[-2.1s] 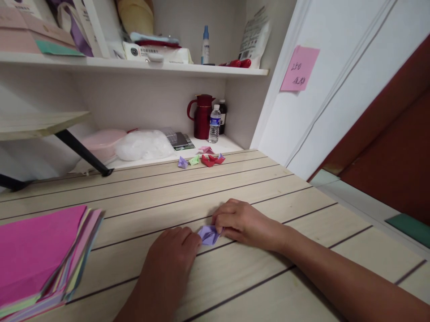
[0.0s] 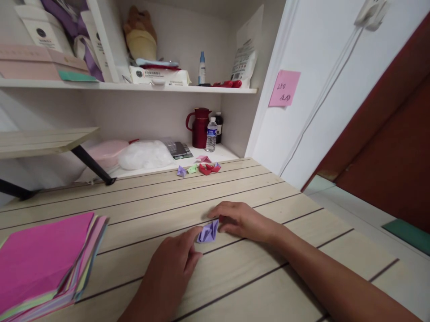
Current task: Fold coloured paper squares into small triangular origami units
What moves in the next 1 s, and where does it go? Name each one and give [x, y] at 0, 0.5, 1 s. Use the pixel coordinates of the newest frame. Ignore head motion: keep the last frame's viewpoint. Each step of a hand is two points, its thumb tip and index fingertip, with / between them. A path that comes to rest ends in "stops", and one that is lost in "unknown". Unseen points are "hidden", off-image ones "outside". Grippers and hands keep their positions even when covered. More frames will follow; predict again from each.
right hand: [222, 230]/[208, 219] [221, 228]/[218, 228] [220, 236]/[211, 225]

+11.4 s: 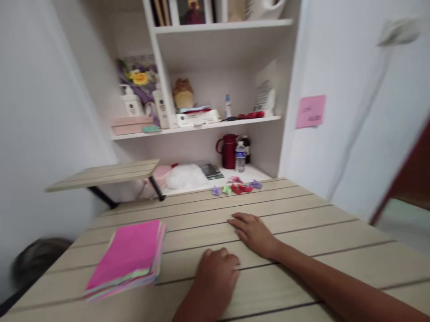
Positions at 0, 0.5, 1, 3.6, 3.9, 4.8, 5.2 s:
magenta paper square: [130, 250] [130, 250] [129, 254] [248, 309] outside outside outside
left hand: [232, 271]/[238, 272] [197, 291]/[206, 291] [197, 293]/[205, 291] unknown
right hand: [237, 232]/[227, 224] [148, 258]/[137, 252] [122, 276]/[121, 265] outside outside outside [319, 314]/outside

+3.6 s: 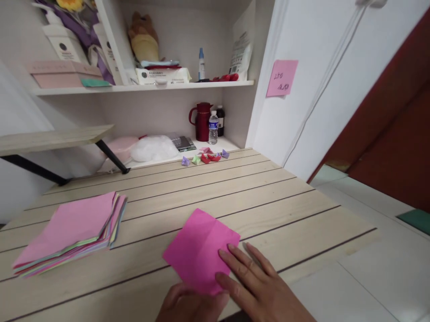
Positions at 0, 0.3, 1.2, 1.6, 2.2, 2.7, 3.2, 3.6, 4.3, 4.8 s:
magenta paper square: [202, 251] [212, 294] [206, 292] [226, 258] [222, 282] [222, 287] [218, 263] [213, 256] [217, 281] [203, 266]
right hand: [231, 311]/[220, 282] [248, 313]/[230, 300] outside/[220, 303] [246, 244]/[255, 264] outside/[228, 283] [255, 297]/[238, 282] [241, 264]/[237, 230] [243, 263]/[230, 249] [245, 318]/[224, 285] [218, 248]/[224, 253]

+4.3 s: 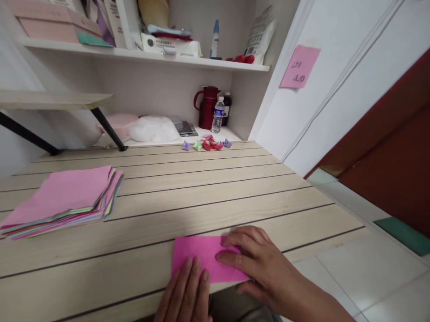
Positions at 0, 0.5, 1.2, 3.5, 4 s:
magenta paper square: [208, 259] [194, 244] [193, 244] [188, 266] [188, 261]
left hand: [209, 312]/[206, 276] [201, 281]/[204, 257] [197, 286]/[204, 260] [164, 300]/[179, 273] [170, 290]/[172, 279]
right hand: [234, 291]/[217, 261] [214, 228]/[220, 233] [210, 226]/[218, 226] [211, 295]/[197, 271] [214, 283]/[202, 259]

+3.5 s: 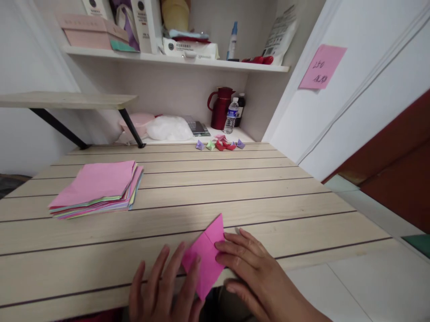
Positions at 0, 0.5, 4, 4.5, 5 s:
left hand: [184, 283]/[199, 261] [191, 274]/[192, 265] unknown
right hand: [229, 284]/[216, 261] [233, 273]/[221, 250] [220, 275]/[203, 262] [230, 288]/[216, 254] [224, 252]/[211, 239]

